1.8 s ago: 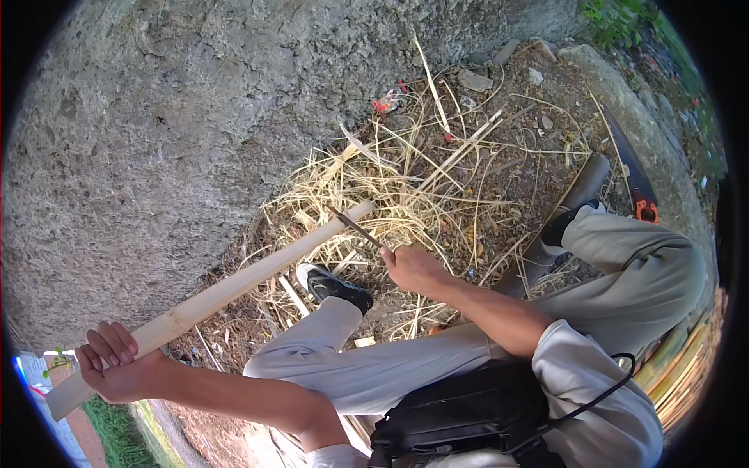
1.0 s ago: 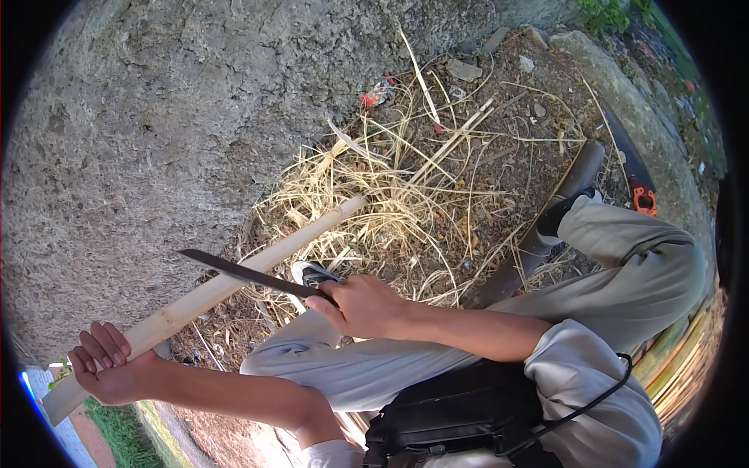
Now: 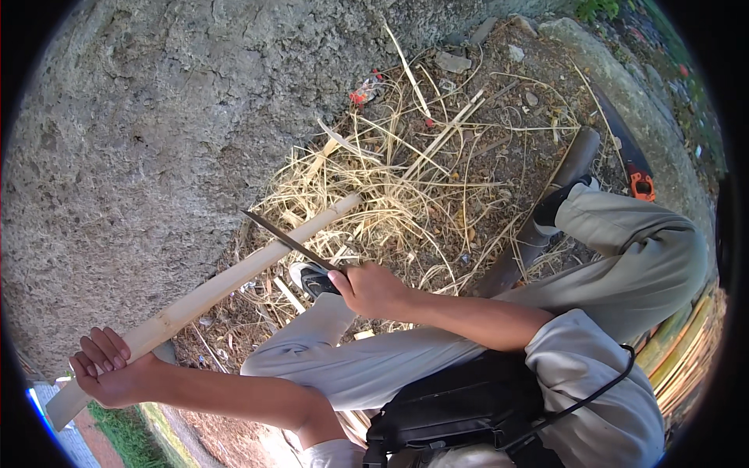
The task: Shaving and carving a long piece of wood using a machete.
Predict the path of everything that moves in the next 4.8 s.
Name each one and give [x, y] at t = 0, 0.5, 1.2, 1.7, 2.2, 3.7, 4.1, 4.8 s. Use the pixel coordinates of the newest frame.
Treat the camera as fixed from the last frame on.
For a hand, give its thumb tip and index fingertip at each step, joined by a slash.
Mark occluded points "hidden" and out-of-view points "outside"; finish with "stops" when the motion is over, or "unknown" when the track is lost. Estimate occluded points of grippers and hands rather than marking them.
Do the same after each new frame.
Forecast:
dark-bladed machete: [297, 247] [347, 225] [264, 264] [279, 255] [302, 225] [359, 220] [372, 218] [344, 221]
right hand: [336, 272]/[351, 281] [354, 245]/[378, 268] [315, 285]/[339, 298] [328, 269]/[349, 278] [335, 250]/[354, 267] [371, 234]/[384, 251] [381, 236]/[394, 251] [367, 225]/[382, 255]

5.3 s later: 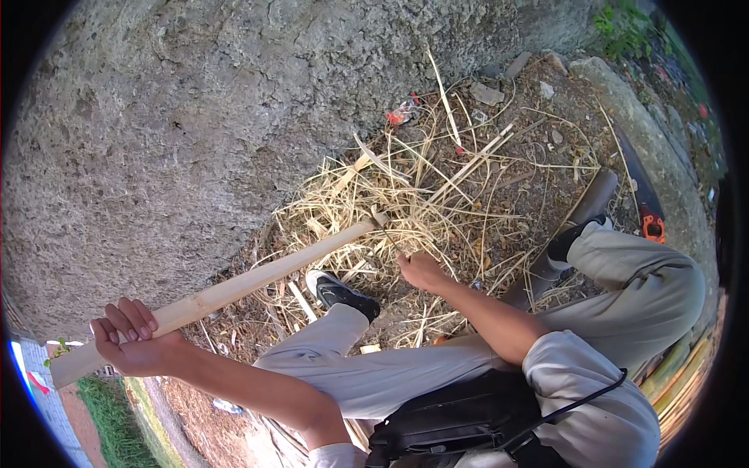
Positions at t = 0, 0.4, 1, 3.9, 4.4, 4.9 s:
long pale bamboo slat: [222, 294] [219, 292] [226, 344] hidden [298, 358] [276, 331]
dark-bladed machete: [387, 235] [393, 237] [344, 250] [367, 207] [439, 180] [417, 172]
left hand: [92, 317]/[117, 341] [89, 323]/[111, 342] [96, 419]/[121, 435] unknown
right hand: [399, 250]/[413, 274] [391, 259]/[401, 274] [368, 270]/[385, 282] [410, 248]/[421, 245] [474, 202]/[483, 208] [437, 208]/[446, 214]

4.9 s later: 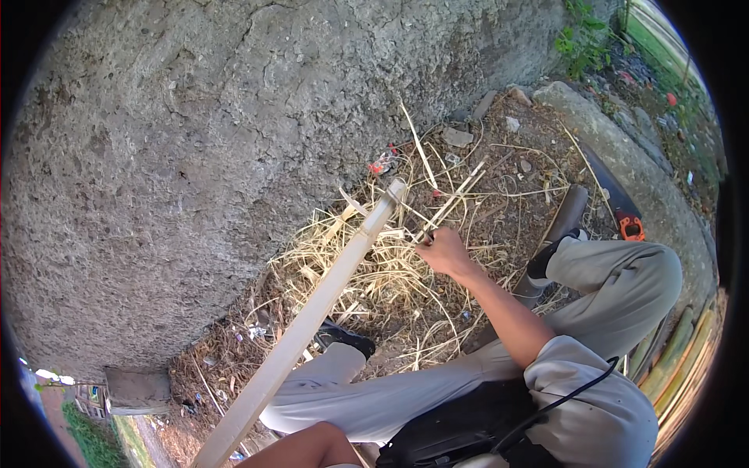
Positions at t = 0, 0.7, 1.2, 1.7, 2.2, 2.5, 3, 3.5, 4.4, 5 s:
long pale bamboo slat: [281, 360] [293, 394] [244, 383] [220, 345] [199, 333] [196, 342] [201, 343] [200, 360] [204, 358] [195, 328]
dark-bladed machete: [400, 214] [400, 226] [365, 242] [390, 221] [383, 209] [340, 223] [224, 329] [174, 381] [238, 262] [231, 315]
right hand: [421, 244]/[429, 249] [416, 244]/[428, 247] [399, 268]/[410, 268] [392, 243]/[402, 245] [396, 251]/[407, 243] [367, 264]/[380, 243] [304, 356]/[299, 335] [256, 397]/[269, 377] [290, 301]/[310, 304] [312, 342]/[324, 340]

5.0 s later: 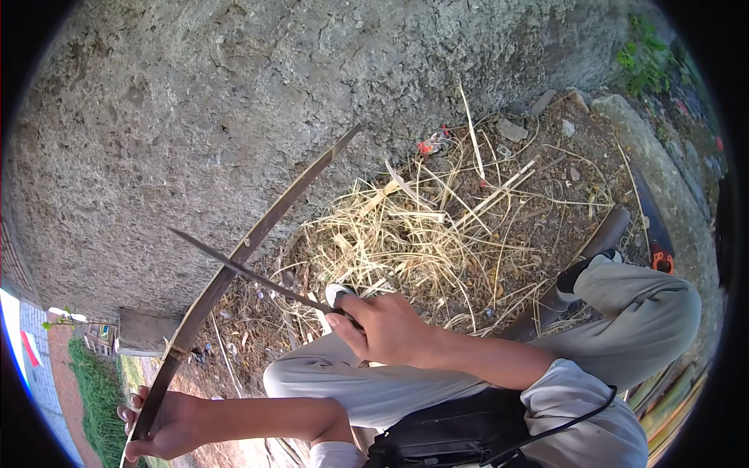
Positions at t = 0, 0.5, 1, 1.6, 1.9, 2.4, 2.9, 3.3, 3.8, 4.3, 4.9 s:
long pale bamboo slat: [218, 284] [224, 318] [240, 310] [261, 317] [288, 338] [311, 320] [311, 323] [271, 281] [276, 293] [276, 291] [278, 298]
dark-bladed machete: [258, 277] [354, 171] [339, 194] [229, 292] [302, 244] [243, 286] [265, 266] [370, 244] [286, 275] [293, 272] [309, 266]
left hand: [134, 461]/[137, 421] [116, 400]/[137, 380] [154, 359]/[164, 355] [169, 348]/[185, 349] [218, 375]/[228, 368] [219, 381]/[229, 369] [225, 376]/[232, 371] [155, 319]/[162, 303] [151, 361]/[163, 334] [142, 364]/[159, 328] [147, 363]/[173, 342]
right hand: [336, 317]/[348, 317] [402, 228]/[402, 249] [387, 242]/[394, 259] [314, 350]/[349, 347] [367, 304]/[397, 307] [339, 358]/[371, 356] [343, 325]/[367, 323] [399, 272]/[406, 283] [356, 307]/[372, 307] [361, 310]/[375, 307] [373, 297]/[386, 301]

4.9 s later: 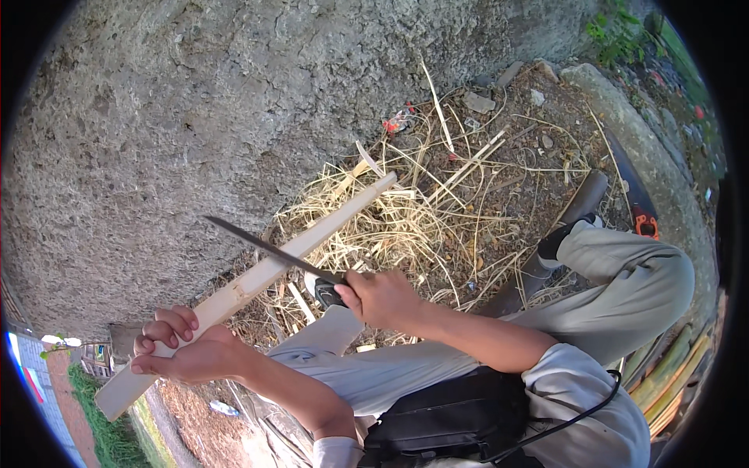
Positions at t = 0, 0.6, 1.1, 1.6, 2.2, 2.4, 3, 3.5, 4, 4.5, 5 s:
long pale bamboo slat: [248, 285] [245, 272] [252, 274] [263, 286] [253, 281] [250, 266] [255, 323] [256, 300] [251, 297] stops
dark-bladed machete: [281, 254] [260, 259] [333, 222] [381, 205] [399, 203] [351, 222] [273, 277] [381, 223] [374, 222] [361, 230] [345, 242]
left hand: [129, 364]/[151, 340] [119, 358]/[147, 329] [128, 358]/[157, 331] [147, 398]/[180, 359] [131, 382]/[174, 343] [115, 353]/[152, 309] [125, 440]/[140, 410] [117, 401]/[144, 378] [110, 400]/[137, 378] [109, 386]/[132, 364] [112, 392]/[133, 370]
right hand: [348, 279]/[363, 281] [330, 284]/[348, 289] [360, 258]/[375, 265] [399, 226]/[409, 241] [416, 225]/[428, 252] [376, 233]/[387, 255] [325, 302]/[349, 304] [400, 233]/[412, 259] [391, 248]/[401, 270] [382, 260]/[396, 271] [369, 262]/[380, 280]

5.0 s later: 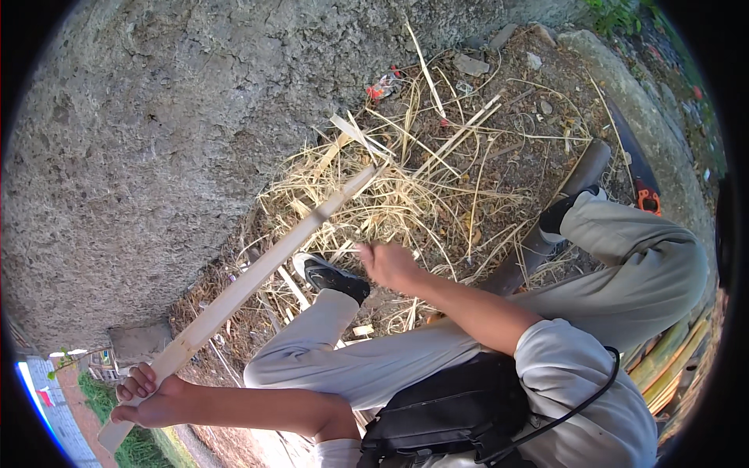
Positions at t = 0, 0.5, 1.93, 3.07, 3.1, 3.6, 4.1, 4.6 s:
long pale bamboo slat: [234, 297] [235, 292] [237, 288] [210, 298] [209, 298] [218, 294] [250, 349] [240, 359]
dark-bladed machete: [331, 225] [335, 228] [366, 211] [380, 201] [379, 202] [391, 189] [382, 201] [398, 228]
left hand: [114, 415]/[128, 390] [109, 411]/[126, 386] [105, 401]/[123, 376] [88, 393]/[109, 368] [88, 394]/[108, 368] [85, 378]/[113, 372] outside [119, 452]/[143, 442]
right hand: [358, 244]/[372, 262] [366, 245]/[379, 254] [376, 233]/[390, 250] [394, 224]/[414, 241] [395, 224]/[415, 240] [408, 197]/[428, 214] [408, 215]/[431, 227] [416, 236]/[440, 248]

